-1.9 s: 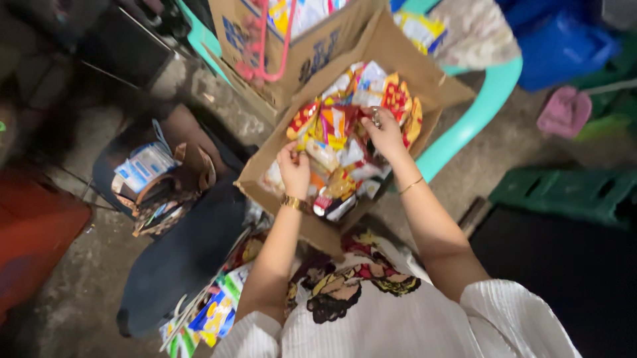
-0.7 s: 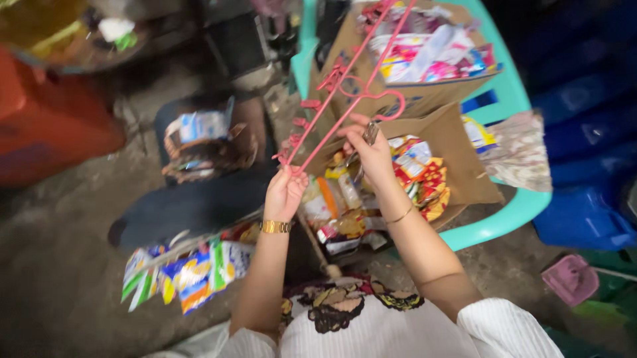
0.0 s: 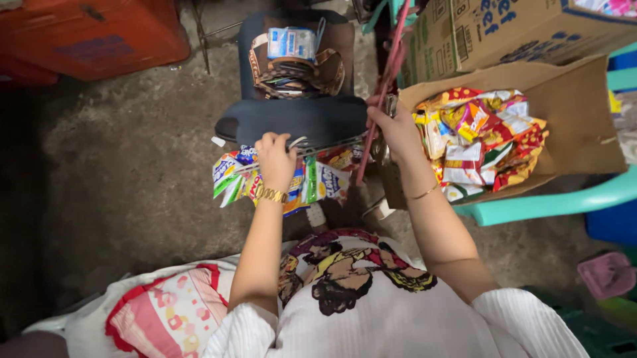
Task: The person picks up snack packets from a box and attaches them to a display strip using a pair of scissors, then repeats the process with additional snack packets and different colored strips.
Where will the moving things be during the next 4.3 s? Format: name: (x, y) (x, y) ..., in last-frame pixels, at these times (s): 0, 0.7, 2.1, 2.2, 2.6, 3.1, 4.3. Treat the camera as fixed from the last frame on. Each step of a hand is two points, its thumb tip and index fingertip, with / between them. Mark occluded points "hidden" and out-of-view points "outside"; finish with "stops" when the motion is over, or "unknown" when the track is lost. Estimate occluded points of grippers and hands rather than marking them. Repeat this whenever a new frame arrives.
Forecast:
pink clip hanger: (386, 85) (367, 93) (170, 163) (163, 148) (226, 91) (344, 105) (338, 122)
white hanger with snack packets: (289, 174) (289, 175) (183, 234) (171, 224) (152, 131) (294, 78) (301, 75)
small metal scissors: (388, 109) (371, 132) (218, 196) (211, 185) (235, 139) (337, 144) (335, 142)
left hand: (294, 147)/(287, 134) (278, 168)/(275, 162) (112, 246)/(108, 243) (99, 234)/(93, 231) (136, 135)/(131, 128) (273, 63)/(274, 58) (306, 99)/(311, 95)
right hand: (369, 109)/(369, 103) (353, 122)/(352, 112) (198, 210)/(183, 204) (191, 200)/(176, 194) (214, 136)/(207, 122) (323, 132)/(324, 117) (325, 127)/(326, 118)

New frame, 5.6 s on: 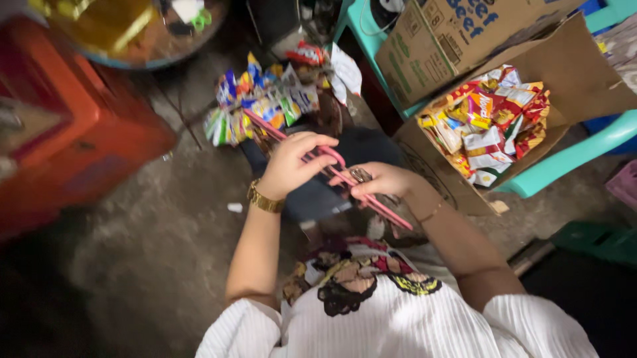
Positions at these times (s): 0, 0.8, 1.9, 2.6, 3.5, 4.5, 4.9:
pink clip hanger: (328, 167) (306, 226) (329, 232) stops
small metal scissors: (361, 178) (351, 208) (469, 205) (456, 171) hidden hidden hidden
red Nova snack packets: (483, 107) (483, 107) (483, 107) (483, 107) (503, 123) (461, 184) (426, 228)
left hand: (331, 156)/(330, 139) (315, 190)/(311, 191) (450, 189)/(454, 176) (466, 161)/(464, 148) (429, 127)/(424, 125) (399, 180)/(398, 172) (396, 210)/(395, 202)
right hand: (352, 192)/(333, 182) (342, 221)/(336, 208) (484, 187)/(471, 189) (450, 174)/(452, 169) (481, 149)/(483, 145) (483, 163)/(481, 163) (448, 165)/(446, 164)

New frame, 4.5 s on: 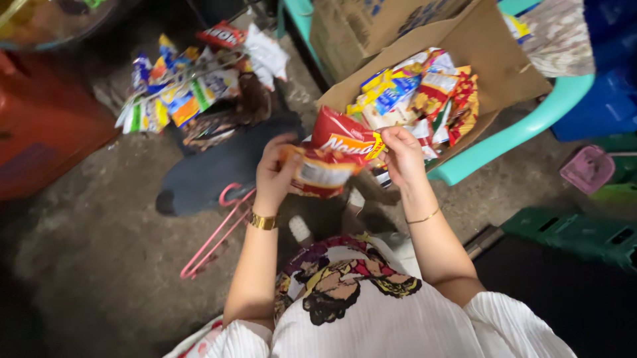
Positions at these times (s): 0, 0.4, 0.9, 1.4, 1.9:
red Nova snack packets: (333, 154) (310, 195) (325, 218) (353, 203) (385, 192)
left hand: (295, 156)/(295, 147) (295, 188)/(295, 180) (326, 214)/(324, 204) (340, 191)/(337, 185) (365, 177)/(363, 170)
right hand: (387, 134)/(385, 134) (349, 137)/(347, 137) (324, 190)/(323, 186) (373, 157)/(366, 148) (421, 155)/(433, 150)

